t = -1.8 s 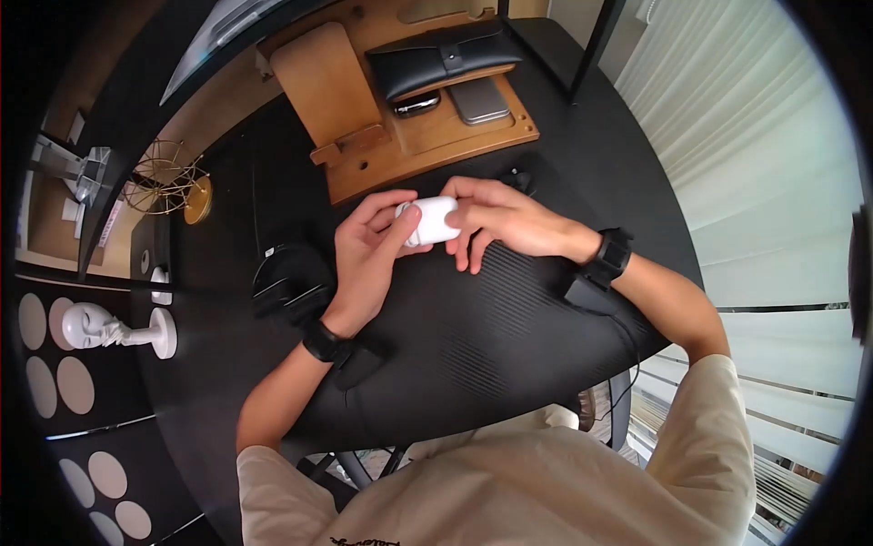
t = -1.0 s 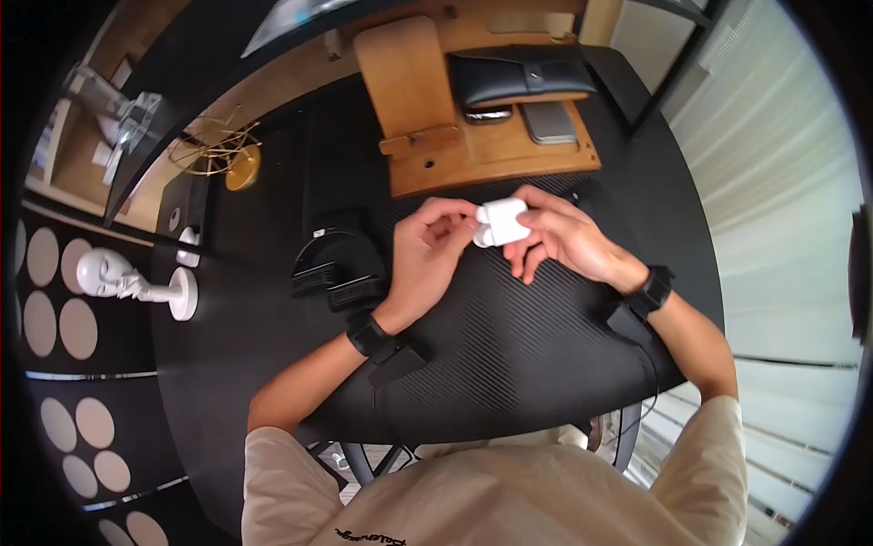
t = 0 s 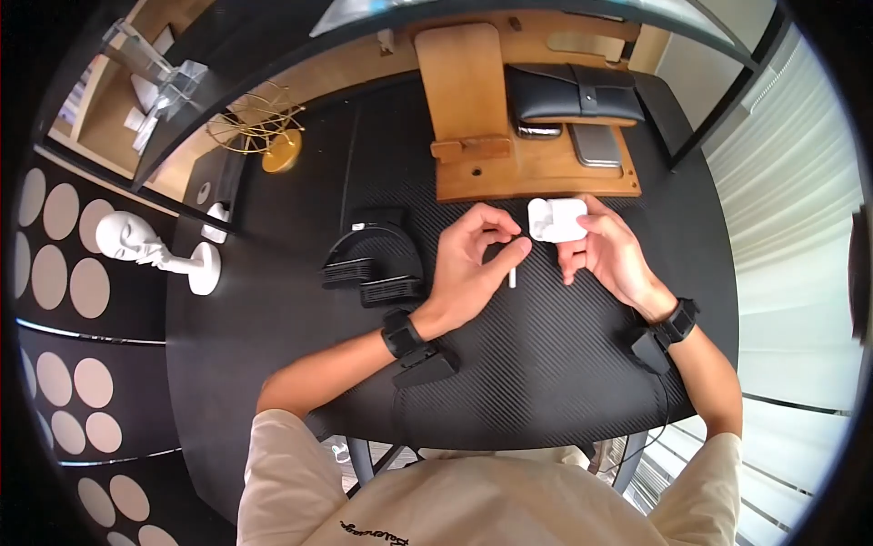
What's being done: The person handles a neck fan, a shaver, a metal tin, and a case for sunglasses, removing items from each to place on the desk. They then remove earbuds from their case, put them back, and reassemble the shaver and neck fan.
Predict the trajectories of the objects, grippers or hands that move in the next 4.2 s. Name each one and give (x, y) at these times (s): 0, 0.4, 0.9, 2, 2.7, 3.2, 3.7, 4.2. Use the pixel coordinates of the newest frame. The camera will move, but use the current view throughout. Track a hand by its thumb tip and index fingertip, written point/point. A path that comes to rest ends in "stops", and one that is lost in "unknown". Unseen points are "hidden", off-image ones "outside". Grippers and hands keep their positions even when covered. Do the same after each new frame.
white wireless earbud: (513, 276) (513, 276) (513, 276) (524, 276) (526, 279) (530, 324) stops
white wireless earbud: hidden (535, 240) (515, 245) (579, 294) stops
left hand: (526, 248)/(515, 232) (535, 252)/(535, 227) (503, 246)/(500, 228) (530, 274)/(538, 242) (527, 276)/(535, 249) (527, 291)/(521, 279) (540, 325)/(518, 302) (525, 329)/(530, 315)

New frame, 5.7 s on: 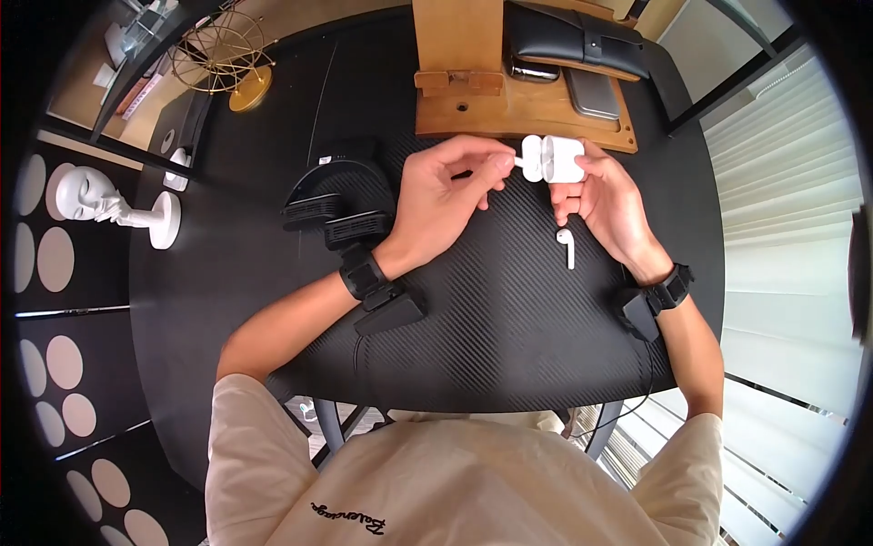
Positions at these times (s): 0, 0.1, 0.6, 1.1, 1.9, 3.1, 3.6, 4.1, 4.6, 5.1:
white earbud charging case: (557, 158) (556, 159) (548, 166) (538, 170) (565, 151) (574, 155) (561, 163) (548, 172) stops
white wireless earbud: (517, 161) (519, 166) (524, 171) (513, 174) (546, 156) hidden hidden hidden hidden hidden
white wireless earbud: (567, 246) (567, 246) (567, 246) (567, 246) (567, 246) (525, 172) (514, 164) (515, 169) stops
left hand: (504, 161)/(510, 150) (509, 169)/(514, 157) (510, 170)/(508, 165) (515, 174)/(506, 168) (528, 214)/(529, 204) (517, 181)/(518, 166) (510, 168)/(514, 147) (513, 170)/(509, 153) (516, 180)/(520, 163) (512, 177)/(517, 156)
right hand: (584, 154)/(559, 159) (583, 155)/(557, 160) (570, 165)/(549, 166) (557, 177)/(538, 177) (584, 154)/(562, 159) (602, 150)/(568, 163) (589, 154)/(562, 158) (573, 162)/(554, 171) (567, 167)/(550, 177) (566, 169)/(550, 178)

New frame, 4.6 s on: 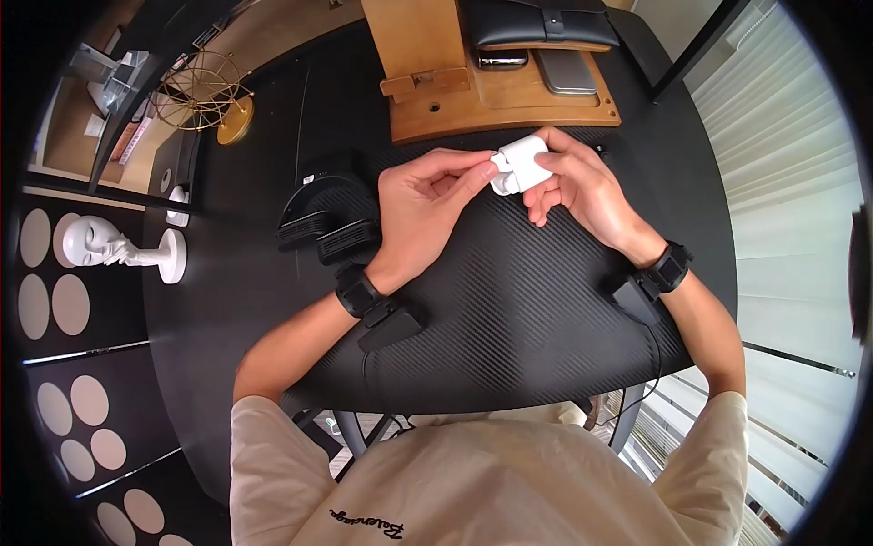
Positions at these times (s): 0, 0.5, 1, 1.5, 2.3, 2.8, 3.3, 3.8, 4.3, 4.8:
white earbud charging case: (522, 164) (520, 165) (523, 152) (518, 155) (522, 153) (519, 153) (513, 92) (497, 83) (506, 85) (506, 85)
left hand: (489, 172)/(491, 154) (486, 169)/(488, 148) (472, 169)/(493, 156) (482, 174)/(484, 169) (476, 183)/(493, 168) (474, 195)/(495, 195) stops
right hand: (541, 151)/(526, 164) (539, 153)/(527, 164) (550, 141)/(525, 153) (540, 143)/(526, 154) (549, 141)/(523, 148) (540, 137)/(526, 149) (509, 108)/(509, 81) (504, 135)/(497, 100) (556, 151)/(566, 125) (599, 213)/(627, 145)

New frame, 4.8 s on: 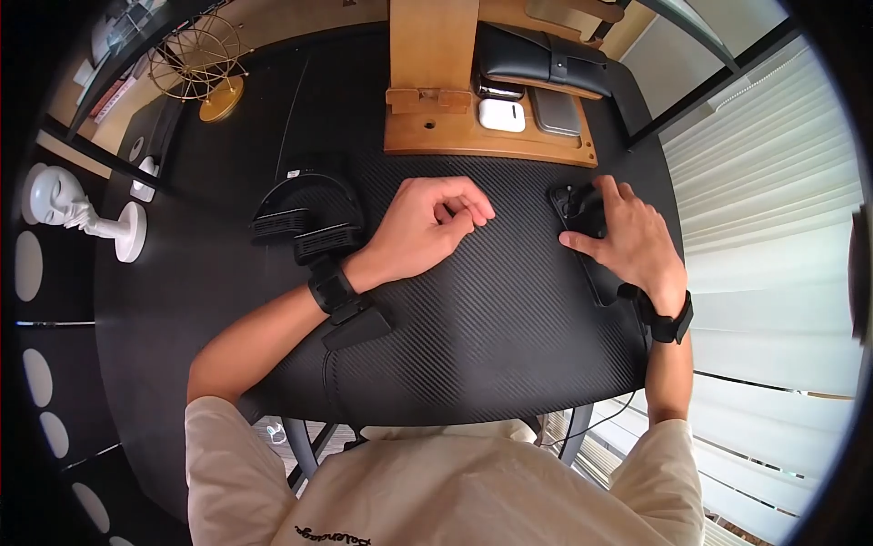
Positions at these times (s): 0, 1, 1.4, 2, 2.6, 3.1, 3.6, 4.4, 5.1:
black smartphone: (589, 246) (572, 192) (493, 217) (516, 212) (523, 224) (521, 230) (520, 241) (518, 241) (524, 248)
left hand: (464, 215)/(488, 216) (478, 202)/(488, 213) (486, 186)/(459, 214) (493, 212)/(493, 217) (488, 193)/(487, 213) (483, 192)/(485, 214) (489, 216)/(500, 206) (489, 209)/(491, 212) (491, 210)/(494, 227)
right hand: (571, 244)/(603, 186) (576, 180)/(568, 154) (543, 195)/(497, 197) (568, 180)/(473, 212) (567, 184)/(481, 218) (555, 181)/(481, 212) (535, 195)/(497, 219) stops

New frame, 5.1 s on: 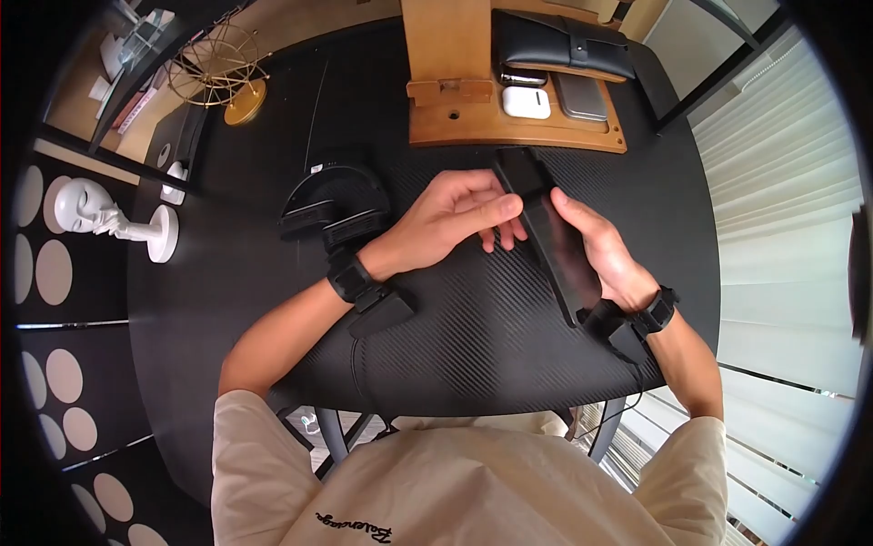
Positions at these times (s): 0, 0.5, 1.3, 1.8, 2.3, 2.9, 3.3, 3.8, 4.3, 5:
black smartphone: (550, 238) (547, 239) (542, 234) (540, 231) (544, 232) (545, 214) (539, 191) (489, 37) (449, 8) (461, 16)
left hand: (514, 199)/(519, 217) (504, 196)/(518, 217) (519, 260)/(532, 209) (523, 260)/(532, 201) (528, 253)/(533, 195) (510, 186)/(521, 203) (497, 175)/(517, 187) (506, 223)/(532, 202) (512, 224)/(528, 204) (515, 226)/(527, 215)
right hand: (557, 188)/(525, 209) (558, 190)/(523, 215) (561, 184)/(523, 205) (561, 183)/(524, 203) (562, 182)/(525, 197) (563, 198)/(529, 202) (551, 213)/(530, 172) (489, 45)/(482, 23) (443, 13)/outside (480, 14)/outside

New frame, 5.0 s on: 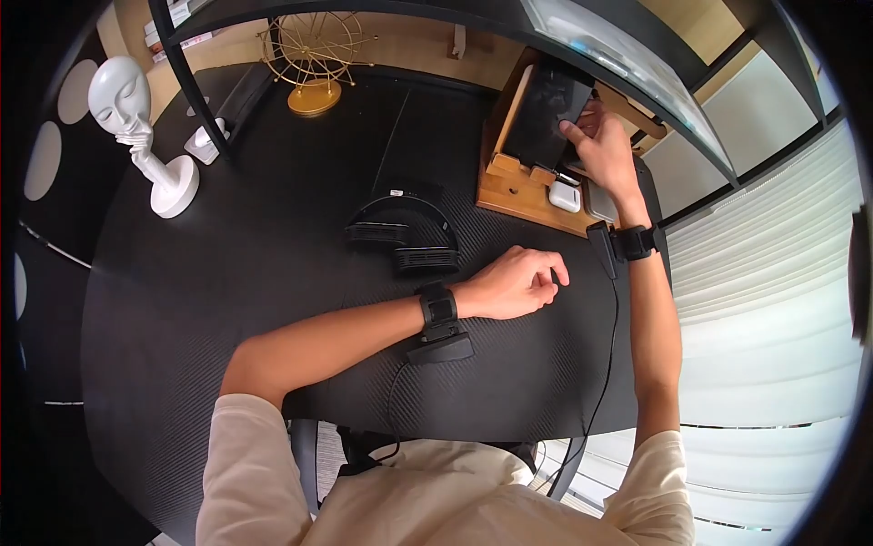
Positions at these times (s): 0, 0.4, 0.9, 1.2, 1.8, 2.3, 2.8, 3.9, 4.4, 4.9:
black folding neck fan: (402, 229) (402, 229) (402, 229) (402, 229) (402, 229) (402, 229) (402, 229) (574, 294) (546, 312) (547, 318)
left hand: (553, 287)/(560, 281) (553, 289)/(559, 287) (554, 290)/(559, 289) (554, 291)/(559, 289) (553, 288)/(559, 288) (553, 288)/(558, 289) (531, 295)/(526, 290) (530, 247)/(530, 265) (565, 288)/(566, 259) (563, 292)/(567, 267)
right hand: (567, 124)/(580, 115) (564, 129)/(572, 130) (546, 136)/(541, 96) (554, 141)/(541, 100) (558, 152)/(546, 101) (544, 158)/(543, 113) (458, 268)/(454, 244) (622, 249)/(593, 260) (589, 270)/(562, 253) (580, 281)/(561, 254)

